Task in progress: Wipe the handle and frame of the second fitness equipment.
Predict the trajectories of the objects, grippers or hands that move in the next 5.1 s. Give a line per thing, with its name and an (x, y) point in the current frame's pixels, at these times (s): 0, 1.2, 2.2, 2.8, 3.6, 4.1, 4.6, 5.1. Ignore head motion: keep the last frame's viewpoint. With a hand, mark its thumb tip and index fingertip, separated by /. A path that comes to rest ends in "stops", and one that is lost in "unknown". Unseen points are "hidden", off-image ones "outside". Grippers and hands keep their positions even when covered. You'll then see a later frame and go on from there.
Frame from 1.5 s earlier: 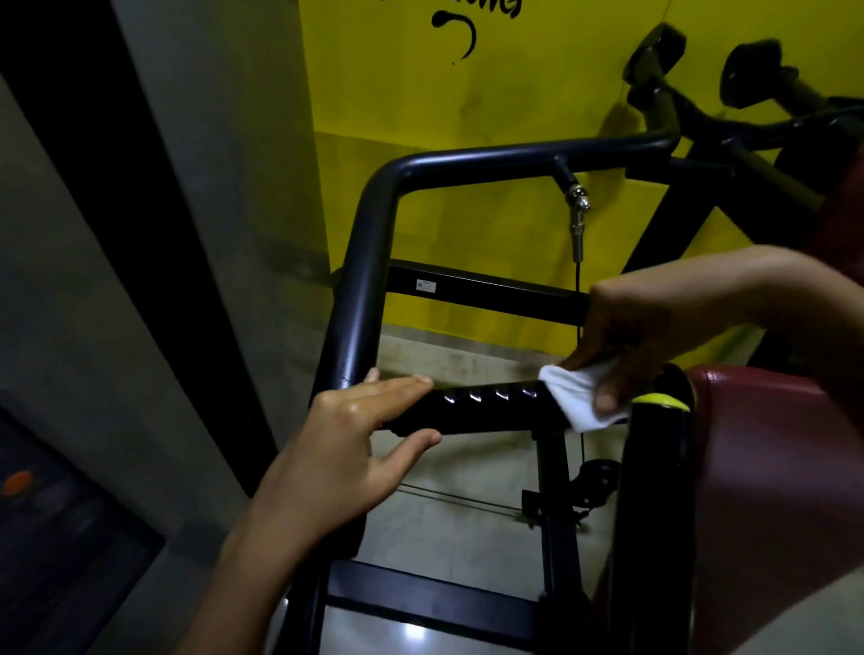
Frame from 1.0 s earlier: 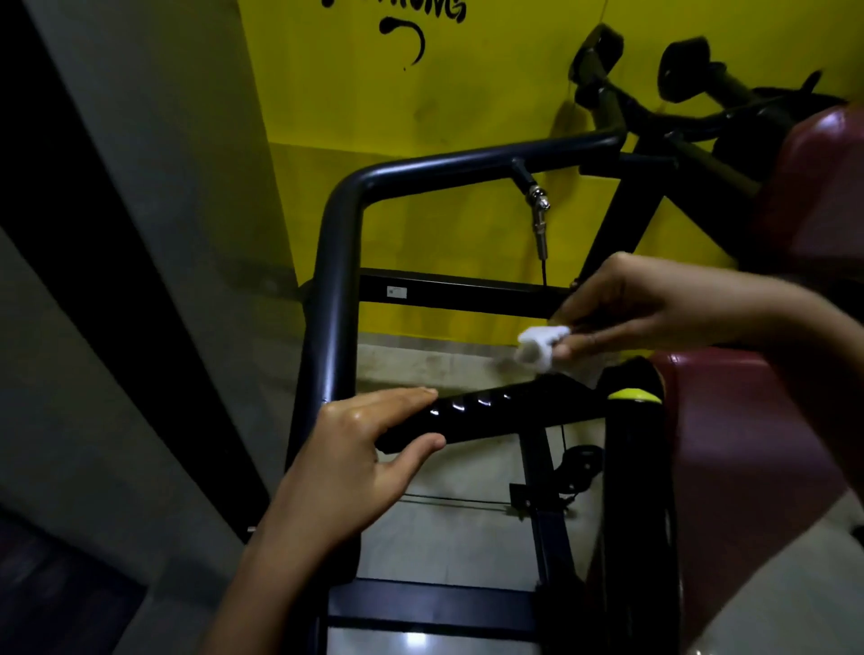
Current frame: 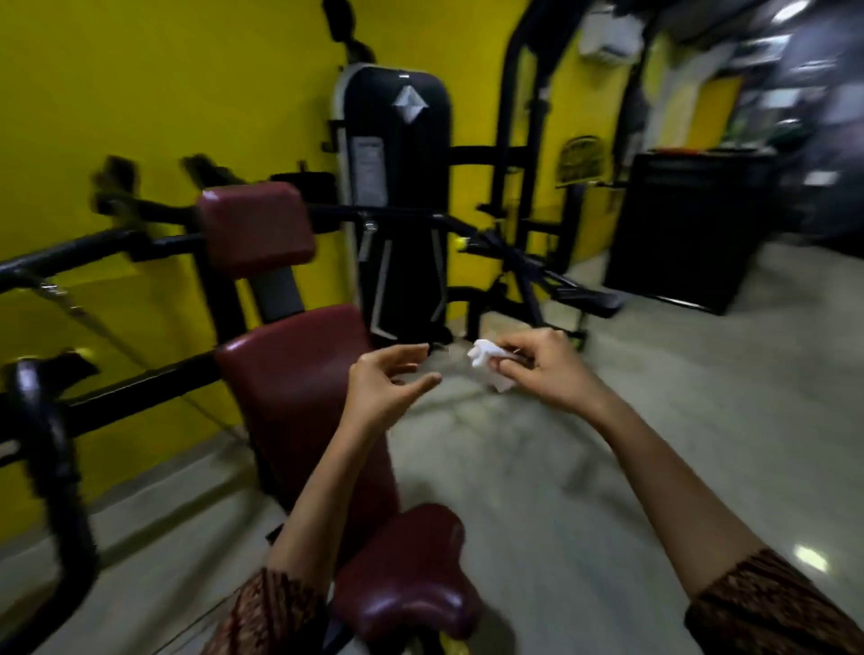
white wipe: (489, 359) (619, 291) (497, 232) (502, 243) (516, 256) (526, 266) (530, 265) (488, 238)
left hand: (452, 379)/(441, 353) (592, 295)/(588, 284) (503, 245)/(495, 233) (491, 243)/(488, 224) unknown
right hand: (506, 364)/(493, 361) (618, 284)/(609, 280) (503, 229)/(494, 216) (504, 239)/(497, 245) unknown

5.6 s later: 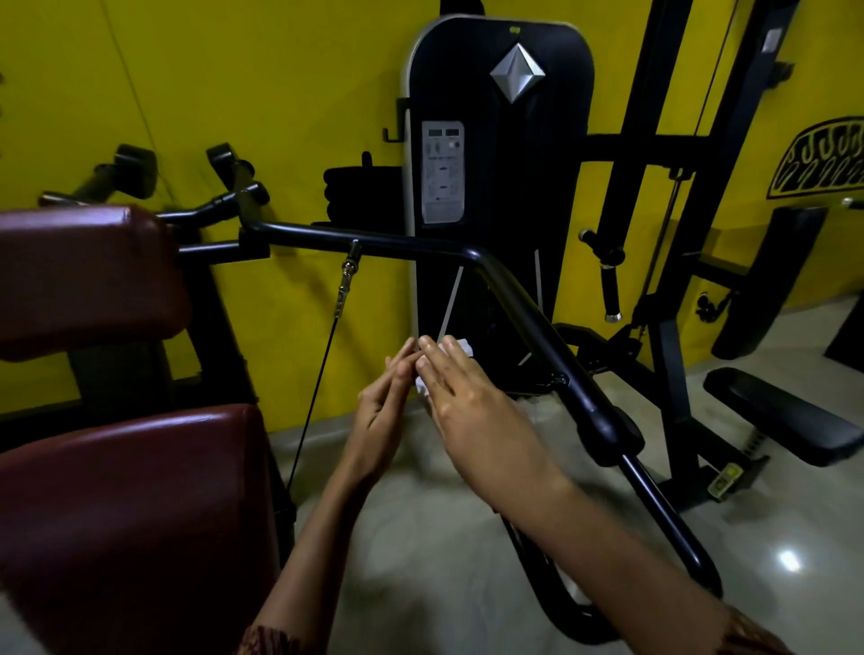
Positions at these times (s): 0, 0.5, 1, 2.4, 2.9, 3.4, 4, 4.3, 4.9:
white wipe: (443, 362) (444, 365) (447, 375) (456, 378) (432, 358) (487, 489) outside outside (829, 343)
left hand: (417, 362)/(436, 347) (426, 377)/(429, 340) (424, 378)/(434, 345) (429, 384)/(432, 344) (424, 385)/(425, 347) (465, 415)/(460, 376) outside outside (773, 364)/(749, 341)
right hand: (453, 441)/(436, 383) (438, 365)/(441, 321) (439, 369)/(445, 347) (451, 386)/(464, 353) (432, 374)/(436, 329) (517, 520)/(490, 469) outside outside (821, 341)/(825, 357)

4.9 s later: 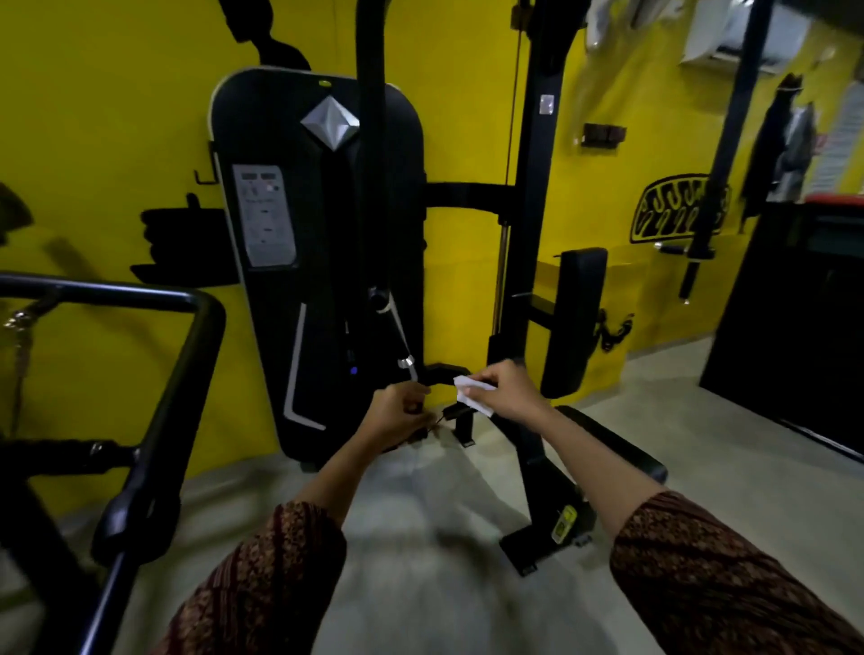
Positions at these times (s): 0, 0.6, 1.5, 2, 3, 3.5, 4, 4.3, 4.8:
white wipe: (473, 393) (326, 355) outside outside (72, 468) outside outside outside outside
left hand: (435, 417)/(425, 392) (305, 391)/(291, 365) outside outside (101, 415)/(59, 440) (50, 416)/outside (33, 420)/outside stops
right hand: (466, 391)/(468, 409) (325, 359)/(321, 359) outside (10, 387)/outside (62, 452)/(30, 486) outside outside outside outside

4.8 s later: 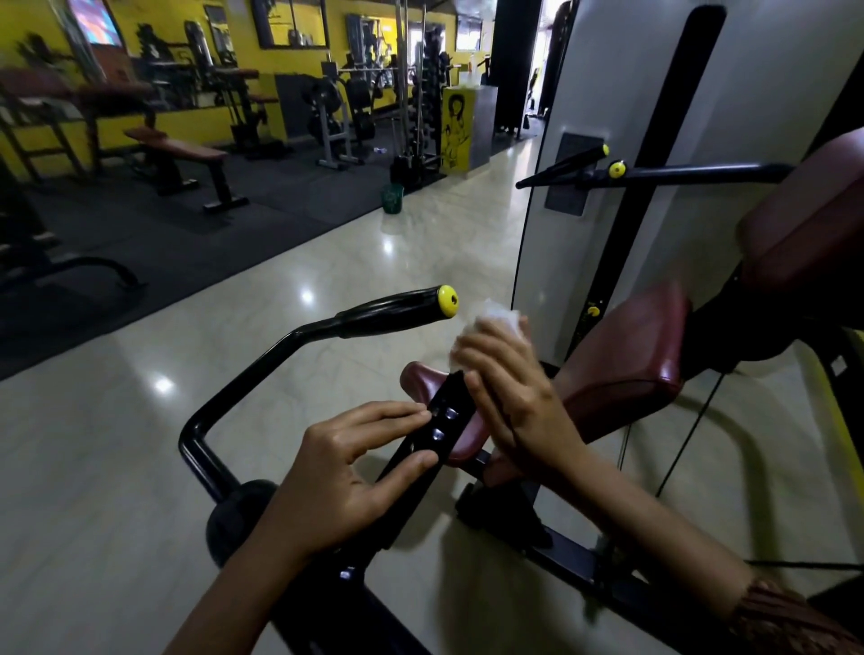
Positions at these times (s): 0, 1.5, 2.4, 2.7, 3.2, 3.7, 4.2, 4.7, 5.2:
white wipe: (494, 324) (468, 358) (485, 356) (469, 343) (402, 434) (392, 443) (380, 454) (365, 469) (371, 478)
left hand: (436, 456)/(435, 415) (434, 460)/(434, 415) (434, 458)/(434, 417) (433, 461)/(433, 420) (364, 543)/(363, 509) (339, 558)/(341, 515) (330, 606)/(342, 545) (326, 605)/(344, 549) (343, 583)/(348, 548)
right hand: (467, 366)/(452, 347) (474, 357)/(458, 334) (474, 397)/(482, 348) (464, 365)/(453, 344) (408, 438)/(402, 425) (365, 475)/(376, 466) (366, 519)/(353, 492) (360, 544)/(335, 519) (396, 545)/(357, 523)

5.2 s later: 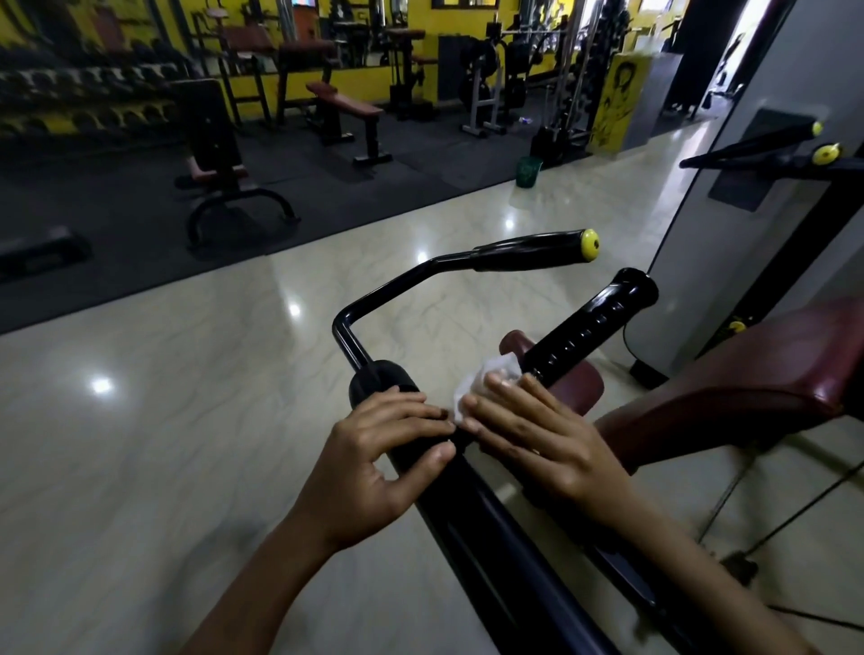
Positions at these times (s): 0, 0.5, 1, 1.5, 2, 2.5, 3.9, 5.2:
white wipe: (483, 380) (533, 342) (618, 276) (644, 297) (597, 340) (574, 319) (622, 302) (494, 381)
left hand: (452, 439)/(457, 422) (507, 398)/(502, 363) (541, 383)/(546, 348) (544, 381)/(550, 348) (544, 382)/(550, 349) (544, 383)/(547, 351) (533, 389)/(533, 363) (439, 435)/(438, 401)
right hand: (492, 440)/(466, 408) (531, 383)/(521, 345) (602, 301)/(595, 280) (601, 334)/(638, 300) (559, 382)/(599, 332) (572, 338)/(564, 314) (592, 348)/(611, 295) (503, 380)/(501, 361)

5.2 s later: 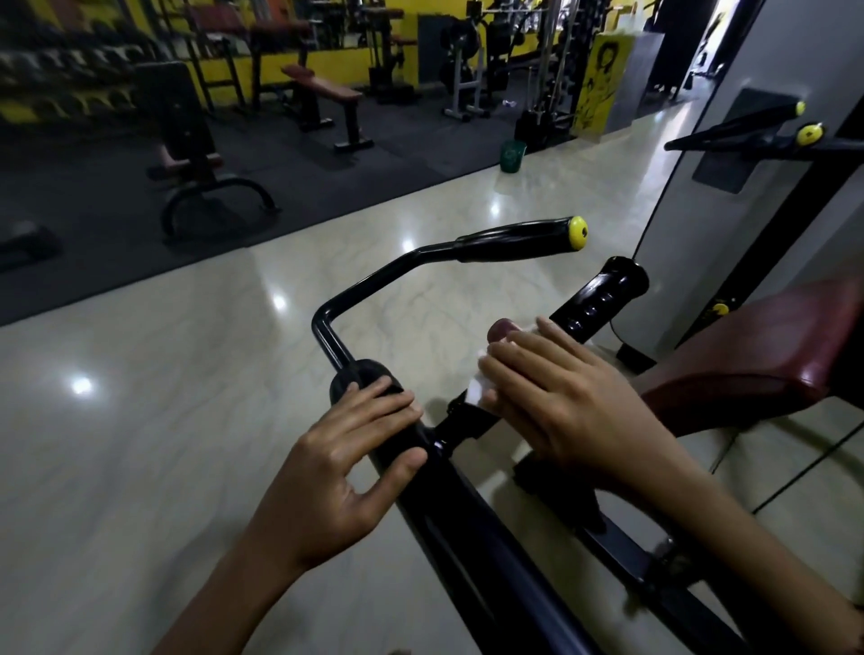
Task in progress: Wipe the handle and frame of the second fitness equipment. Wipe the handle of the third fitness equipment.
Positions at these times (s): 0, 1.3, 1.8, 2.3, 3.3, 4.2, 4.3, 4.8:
white wipe: (481, 381) (571, 315) (550, 329) (553, 318) (346, 274) outside outside outside
left hand: (424, 443)/(423, 405) (497, 417)/(498, 370) (516, 417)/(506, 348) (496, 416)/(502, 366) (320, 274)/(315, 233) outside outside outside
right hand: (490, 380)/(488, 359) (547, 370)/(543, 326) (549, 356)/(543, 321) (568, 317)/(572, 288) (319, 259)/(343, 263) outside outside outside

